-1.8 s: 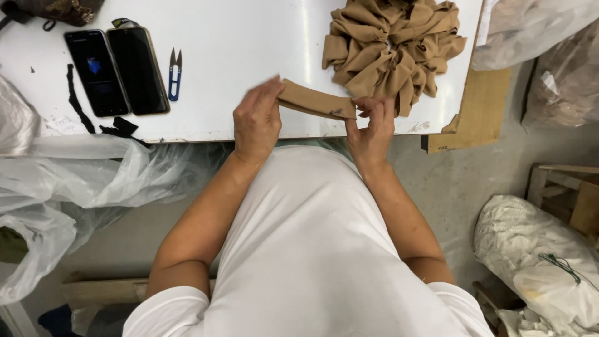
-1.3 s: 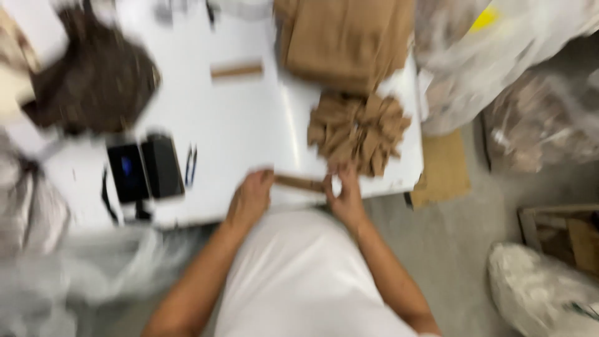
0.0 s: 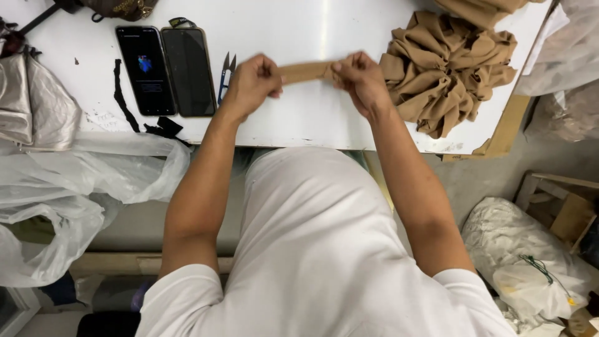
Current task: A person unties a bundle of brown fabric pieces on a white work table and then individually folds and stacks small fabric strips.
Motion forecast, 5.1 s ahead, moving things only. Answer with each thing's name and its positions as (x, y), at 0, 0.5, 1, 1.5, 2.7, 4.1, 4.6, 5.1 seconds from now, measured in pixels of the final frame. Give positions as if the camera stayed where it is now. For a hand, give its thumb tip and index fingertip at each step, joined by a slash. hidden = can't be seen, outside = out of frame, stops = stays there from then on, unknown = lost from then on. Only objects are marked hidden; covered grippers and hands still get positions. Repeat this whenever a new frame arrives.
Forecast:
brown fabric strip: (307, 72) outside (280, 0) (242, 36) stops
brown fabric strip: hidden hidden hidden hidden hidden (406, 137) (411, 125) (399, 142)
small clump of brown fabric: hidden hidden hidden hidden (408, 75) (352, 66) stops
left hand: (285, 78)/(280, 77) outside (250, 24)/(246, 30) (247, 83)/(236, 78) (426, 82)/(423, 84) (390, 134)/(392, 131) (402, 130)/(402, 113) (367, 157)/(382, 116)
right hand: (335, 64)/(350, 65) outside outside outside (411, 129)/(411, 125) (428, 136)/(418, 140) (438, 127)/(431, 131) (442, 128)/(437, 133)

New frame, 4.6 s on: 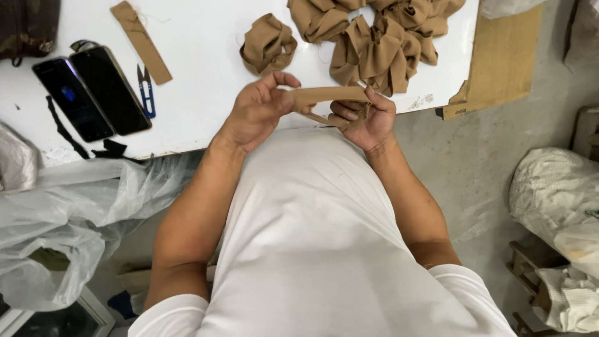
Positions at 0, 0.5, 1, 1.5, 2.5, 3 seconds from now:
brown fabric strip: (328, 97) (322, 119) (286, 128) (193, 14) outside (187, 44)
left hand: (301, 106)/(304, 87) (285, 145)/(293, 96) (263, 141)/(260, 128) (161, 34)/(152, 28) outside (147, 64)/(146, 67)
right hand: (371, 91)/(363, 98) (370, 91)/(371, 99) (316, 112)/(321, 115) outside outside (218, 17)/(214, 13)

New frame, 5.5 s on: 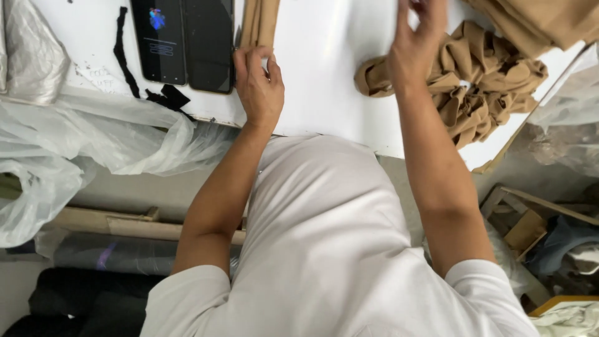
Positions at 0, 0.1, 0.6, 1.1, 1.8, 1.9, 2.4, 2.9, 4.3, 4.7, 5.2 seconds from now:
brown fabric strip: (251, 22) (252, 3) stops
brown fabric strip: hidden hidden hidden hidden (463, 124) (459, 117) (454, 133) (446, 140) (427, 144) (431, 149) (430, 154)
small clump of brown fabric: (374, 77) (374, 77) (404, 90) (423, 103) (379, 81) (386, 84) (392, 80) stops
left hand: (266, 61)/(264, 52) (283, 60)/(287, 55) (389, 90)/(379, 89) (418, 92)/(428, 85) (359, 76)/(355, 74) (362, 79)/(362, 76) (444, 113)/(434, 108) (462, 134)/(461, 126) (418, 130)/(428, 125) (435, 140)/(458, 140) (398, 136)/(403, 124)
right hand: (414, 11)/(414, 1) (437, 56)/(438, 51) (436, 155)/(437, 151) (391, 136)/(394, 122) (458, 138)/(461, 132) (443, 131)/(447, 125) (448, 153)/(457, 143) (442, 152)/(446, 145) (429, 170)/(419, 151) (442, 155)/(439, 144) (455, 168)/(446, 158)

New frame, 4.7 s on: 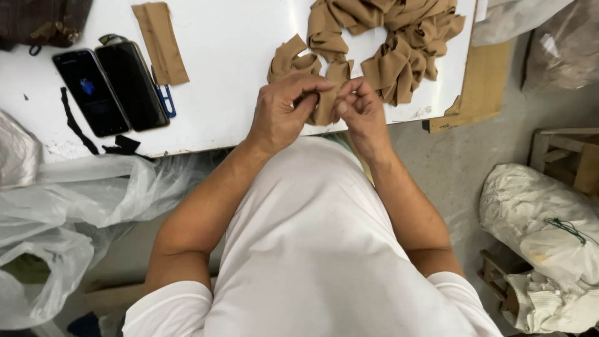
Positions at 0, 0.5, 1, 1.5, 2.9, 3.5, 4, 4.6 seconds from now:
brown fabric strip: (325, 103) (329, 110) (282, 100) (300, 100) (269, 118) (326, 114) (301, 125) (325, 123)
left hand: (317, 91)/(330, 82) (308, 106)/(308, 94) (245, 81)/(244, 66) (261, 78)/(264, 72) (243, 103)/(247, 90) (289, 124)/(293, 107) (279, 99)/(279, 87) (282, 111)/(280, 99)
right hand: (341, 105)/(343, 98) (339, 109)/(333, 104) (318, 119)/(311, 121) (337, 119)/(329, 122) (306, 146)/(304, 122) (363, 93)/(372, 101) (363, 107)/(326, 107) (376, 110)/(368, 96)

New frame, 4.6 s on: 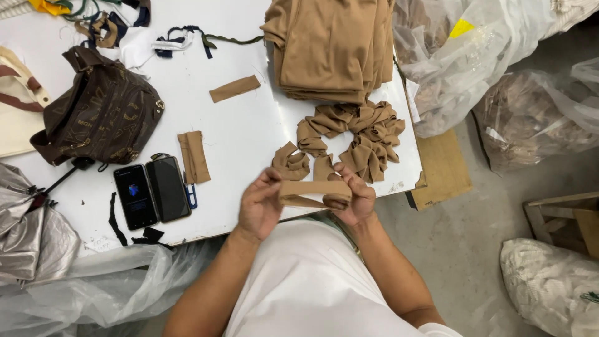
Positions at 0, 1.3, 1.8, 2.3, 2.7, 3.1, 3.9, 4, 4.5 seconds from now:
brown fabric strip: (315, 192) (250, 123) (254, 110) (240, 118) (217, 158) (206, 158) stops
left hand: (283, 185)/(280, 177) (228, 129)/(222, 117) unknown
right hand: (351, 180)/(344, 171) (272, 116)/(271, 101) (267, 105)/(269, 102) (258, 104)/(261, 101) (218, 134)/(217, 132) (226, 116)/(224, 112) (347, 168)/(348, 165) (331, 171)/(339, 160) (361, 148)/(371, 141)

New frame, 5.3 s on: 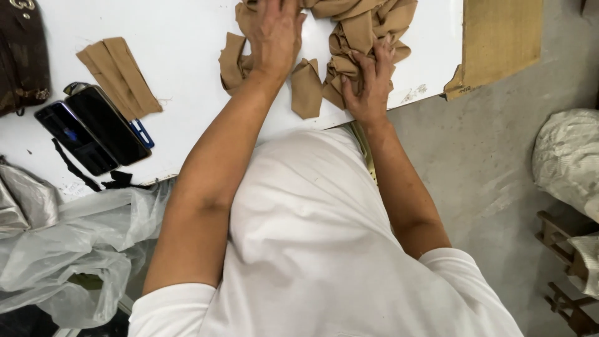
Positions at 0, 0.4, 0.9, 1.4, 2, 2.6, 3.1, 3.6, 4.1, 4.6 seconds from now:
brown fabric strip: hidden hidden hidden hidden (339, 30) (308, 108) (307, 124) (301, 111) (296, 123) (170, 97)
left hand: (300, 16)/outside (251, 25)/(262, 9) unknown
right hand: (346, 73)/(354, 52) (371, 68)/(378, 47) (375, 58)/(378, 39) (391, 60)/(408, 39) (392, 64)/(414, 45) (329, 85)/(327, 86) (342, 94)/(312, 111) (338, 108)/(339, 114) (331, 112)/(343, 118) (188, 75)/(180, 61)

